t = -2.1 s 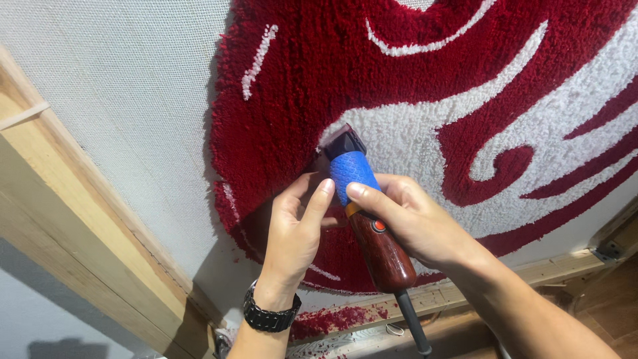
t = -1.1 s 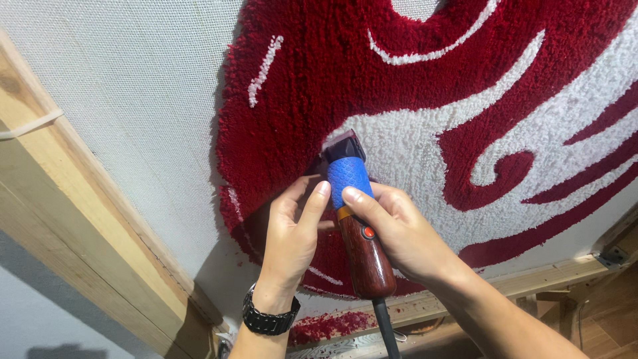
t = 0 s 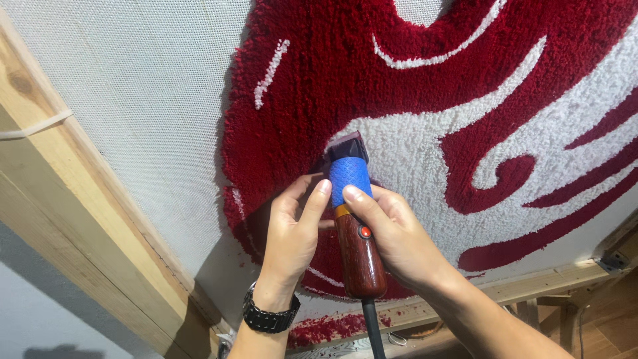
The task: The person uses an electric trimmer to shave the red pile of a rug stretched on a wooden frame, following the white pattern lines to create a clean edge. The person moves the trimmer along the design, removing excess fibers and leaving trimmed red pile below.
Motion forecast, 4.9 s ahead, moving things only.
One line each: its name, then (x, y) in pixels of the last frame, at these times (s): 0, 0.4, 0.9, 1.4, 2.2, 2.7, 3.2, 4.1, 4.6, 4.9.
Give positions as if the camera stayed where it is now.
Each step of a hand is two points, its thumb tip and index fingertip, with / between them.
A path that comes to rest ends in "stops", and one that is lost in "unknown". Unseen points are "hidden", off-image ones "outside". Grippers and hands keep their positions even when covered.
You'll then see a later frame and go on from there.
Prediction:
right hand: (349, 197)/(333, 206) (346, 192)/(329, 204) (349, 190)/(335, 210) (349, 184)/(339, 209) (353, 181)/(351, 216) (357, 181)/(351, 219) (357, 176)/(354, 217) (356, 177)/(352, 218) (360, 178)/(351, 222) (360, 177)/(356, 218)

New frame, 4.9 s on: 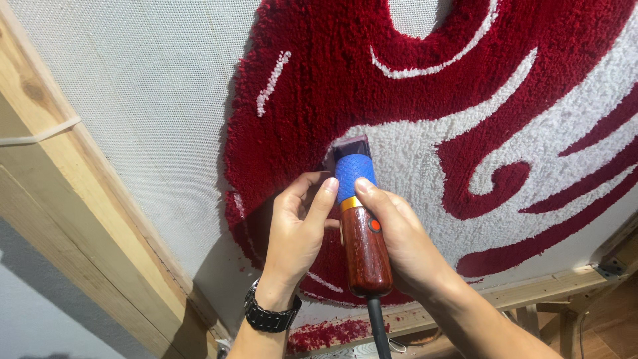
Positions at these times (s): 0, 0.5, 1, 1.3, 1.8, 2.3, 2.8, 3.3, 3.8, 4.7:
corded electric trimmer with blue grip: (360, 208) (365, 203) (367, 205) (369, 203) (372, 207) (371, 202) (372, 208) (371, 203) (374, 200) (374, 208)
left hand: (333, 184)/(338, 182) (337, 180)/(339, 180) (340, 182)/(341, 180) (341, 181)/(343, 181) (344, 183)/(345, 181) (344, 180)/(345, 178) (342, 184)/(346, 183) (342, 181)/(343, 178) (346, 177)/(348, 175) (345, 186)/(345, 180)
right hand: (359, 182)/(355, 221) (361, 177)/(366, 216) (365, 179)/(369, 218) (366, 176)/(372, 216) (370, 180)/(371, 220) (369, 175)/(372, 215) (368, 180)/(368, 221) (368, 174)/(372, 217) (371, 172)/(377, 212) (371, 182)/(372, 219)

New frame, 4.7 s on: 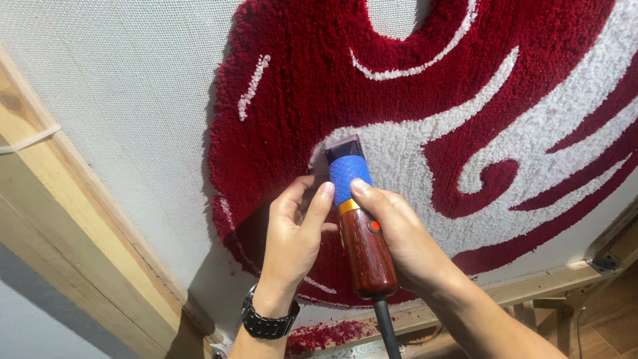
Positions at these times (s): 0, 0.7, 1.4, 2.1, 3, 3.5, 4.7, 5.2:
corded electric trimmer with blue grip: (358, 210) (358, 202) (368, 199) (371, 244) (341, 255) (336, 249) (403, 238) (406, 244)
left hand: (329, 189)/(330, 183) (330, 180)/(335, 174) (340, 174)/(344, 168) (317, 209)/(318, 200) (315, 242)/(321, 234) (318, 238)/(313, 229) (352, 196)/(323, 156) (374, 205)/(381, 174)
right hand: (354, 184)/(356, 222) (356, 184)/(342, 208) (363, 176)/(359, 212) (379, 220)/(361, 247) (329, 258)/(319, 244) (329, 241)/(320, 243) (421, 222)/(384, 237) (423, 221)/(384, 254)

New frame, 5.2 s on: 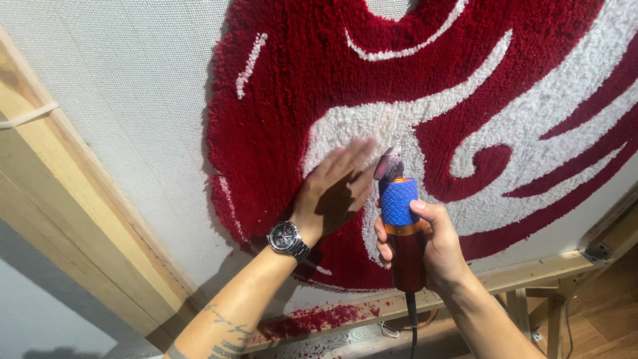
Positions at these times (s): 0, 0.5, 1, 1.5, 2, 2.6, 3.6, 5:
corded electric trimmer with blue grip: (403, 223) (405, 227) (396, 225) (343, 222) (334, 217) (335, 214) (329, 215) (327, 212)
left hand: (373, 188)/(380, 158) (365, 156)/(326, 108) (365, 199)/(366, 190) (305, 217)/(318, 222) (327, 215)/(325, 196) (319, 210)/(328, 210) (310, 206)/(327, 214) (306, 206)/(325, 215)
right hand: (419, 202)/(382, 234) (419, 208)/(387, 234) (387, 215)/(383, 222) (334, 212)/(322, 199) (331, 207)/(314, 210) (325, 203)/(316, 209) (316, 199)/(310, 210) (316, 195)/(309, 205)

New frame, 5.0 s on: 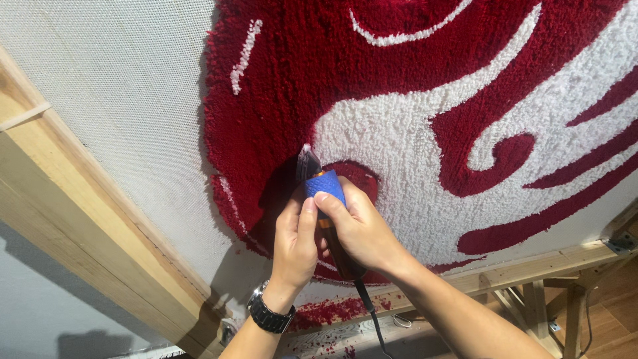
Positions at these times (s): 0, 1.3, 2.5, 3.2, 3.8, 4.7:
corded electric trimmer with blue grip: (330, 209) (327, 215) (331, 205) (331, 208) (332, 202) (331, 197)
left hand: (308, 204)/(328, 212) (303, 204)/(321, 221) (303, 197)/(328, 211) (303, 200)/(327, 215) (304, 195)/(328, 207) (304, 192)/(326, 205)
right hand: (318, 192)/(311, 202) (309, 202)/(320, 211) (316, 186)/(309, 196) (316, 191)/(311, 201) (319, 185)/(311, 194) (322, 177)/(312, 187)

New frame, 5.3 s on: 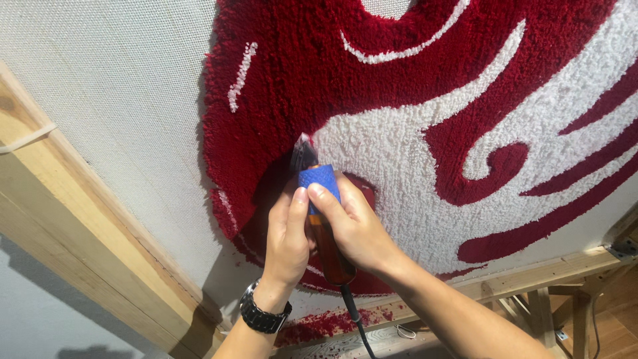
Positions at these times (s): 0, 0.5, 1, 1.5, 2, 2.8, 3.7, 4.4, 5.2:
corded electric trimmer with blue grip: (322, 206) (321, 217) (322, 210) (319, 215) (317, 211) (311, 211) (305, 206) (304, 200) (326, 218)
left hand: (299, 197)/(323, 213) (301, 202)/(317, 219) (297, 193)/(319, 215) (297, 201)/(319, 223) (298, 192)/(317, 215) (299, 179)/(316, 200) (295, 175)/(311, 189) (301, 170)/(315, 174) (326, 203)/(328, 182)
right hand: (318, 183)/(308, 192) (314, 199)/(307, 201) (316, 184)/(309, 193) (312, 190)/(304, 199) (311, 184)/(302, 194) (314, 184)/(300, 197) (305, 177)/(293, 189) (313, 172)/(299, 183) (341, 196)/(307, 210)

